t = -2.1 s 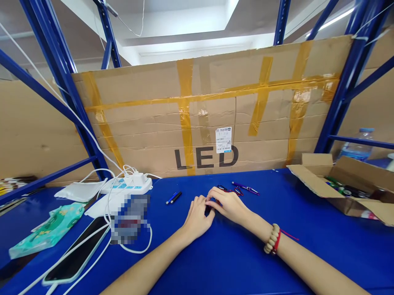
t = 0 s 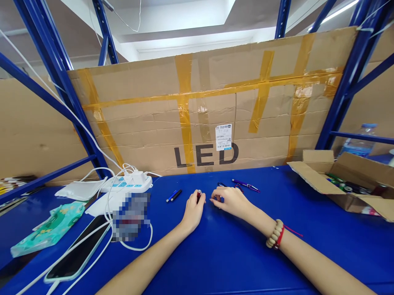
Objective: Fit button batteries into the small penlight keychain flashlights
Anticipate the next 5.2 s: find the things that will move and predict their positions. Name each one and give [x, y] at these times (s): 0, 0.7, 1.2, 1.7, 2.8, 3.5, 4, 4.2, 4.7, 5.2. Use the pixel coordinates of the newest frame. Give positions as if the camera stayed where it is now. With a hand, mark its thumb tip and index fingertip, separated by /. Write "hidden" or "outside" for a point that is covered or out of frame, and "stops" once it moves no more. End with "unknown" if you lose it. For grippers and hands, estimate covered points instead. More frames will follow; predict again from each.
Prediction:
red penlight flashlight: [199, 197] [197, 197] [197, 201] [198, 200] [201, 201] [202, 200] [207, 207] stops
left hand: [206, 192]/[207, 195] [207, 191]/[207, 192] [209, 192]/[208, 197] [208, 193]/[207, 192] [212, 197]/[211, 198] [211, 198]/[210, 201] [214, 204]/[211, 208] stops
right hand: [212, 199]/[213, 202] [212, 206]/[213, 205] [217, 206]/[212, 201] [215, 202]/[214, 203] [224, 173]/[222, 172] [230, 192]/[234, 192] [232, 199]/[228, 201] [227, 197]/[223, 197] [219, 196]/[221, 196] [219, 199]/[219, 199]

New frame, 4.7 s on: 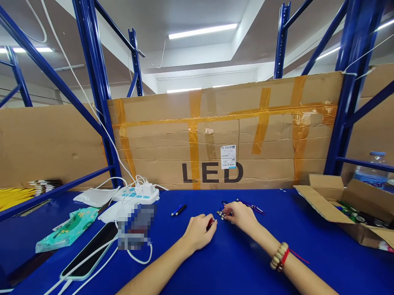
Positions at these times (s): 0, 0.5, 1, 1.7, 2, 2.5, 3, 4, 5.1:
red penlight flashlight: [211, 223] [210, 223] [210, 220] [212, 219] [213, 220] [213, 223] [213, 224] [209, 215] hidden
left hand: [217, 223]/[213, 225] [217, 223]/[213, 225] [216, 218]/[214, 225] [213, 220]/[214, 226] [214, 222]/[215, 229] [215, 224]/[216, 232] [215, 226]/[216, 235] [217, 215]/[216, 219] unknown
right hand: [222, 213]/[224, 214] [223, 217]/[223, 217] [224, 218]/[224, 218] [214, 214]/[213, 215] [214, 219]/[216, 220] [217, 223]/[220, 223] [214, 225]/[219, 227] [225, 195]/[225, 195] [243, 204]/[244, 200]

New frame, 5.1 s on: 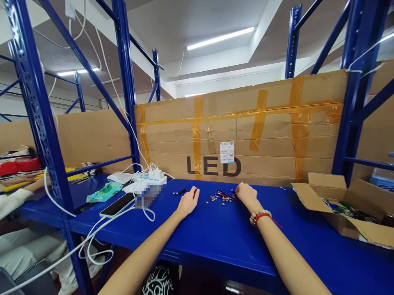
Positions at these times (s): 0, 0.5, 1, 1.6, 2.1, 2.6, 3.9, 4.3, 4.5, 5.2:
red penlight flashlight: hidden [196, 189] [194, 183] [197, 186] [197, 186] [200, 187] [204, 192] [203, 193] [211, 187] [230, 191]
right hand: [233, 192]/[236, 189] [232, 196]/[235, 193] [208, 193]/[210, 191] [204, 193]/[204, 189] [203, 196]/[204, 194] [210, 187]/[211, 184] [206, 198]/[206, 193] [206, 199]/[207, 196] [218, 191]/[220, 187] [234, 192]/[237, 189]

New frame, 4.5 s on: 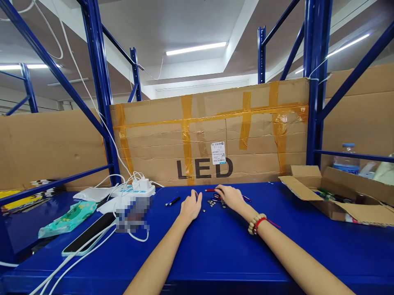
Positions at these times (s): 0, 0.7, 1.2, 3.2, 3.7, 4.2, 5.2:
red penlight flashlight: [211, 191] [229, 193] hidden [230, 195] stops
black penlight flashlight: [175, 201] [175, 201] hidden hidden [198, 196] [203, 195] [200, 196]
left hand: [202, 200]/[199, 196] [197, 199]/[194, 195] [184, 199]/[181, 193] unknown
right hand: [215, 195]/[216, 191] [231, 194]/[233, 190] [212, 197]/[212, 194] [200, 211]/[200, 207] [204, 202]/[205, 199] [205, 193]/[206, 193] [207, 197]/[207, 194]

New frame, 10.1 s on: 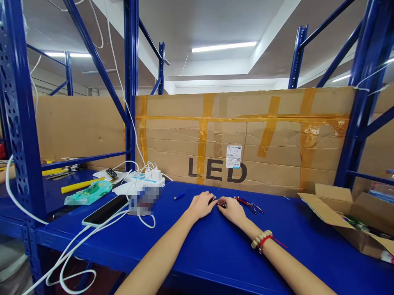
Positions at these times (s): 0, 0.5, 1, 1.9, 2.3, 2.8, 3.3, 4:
right hand: [215, 204]/[216, 201] [216, 204]/[217, 201] [215, 205]/[217, 202] [219, 205]/[220, 202] [218, 205]/[218, 201] [215, 194]/[215, 193] [215, 196]/[212, 198] [215, 204]/[215, 198]

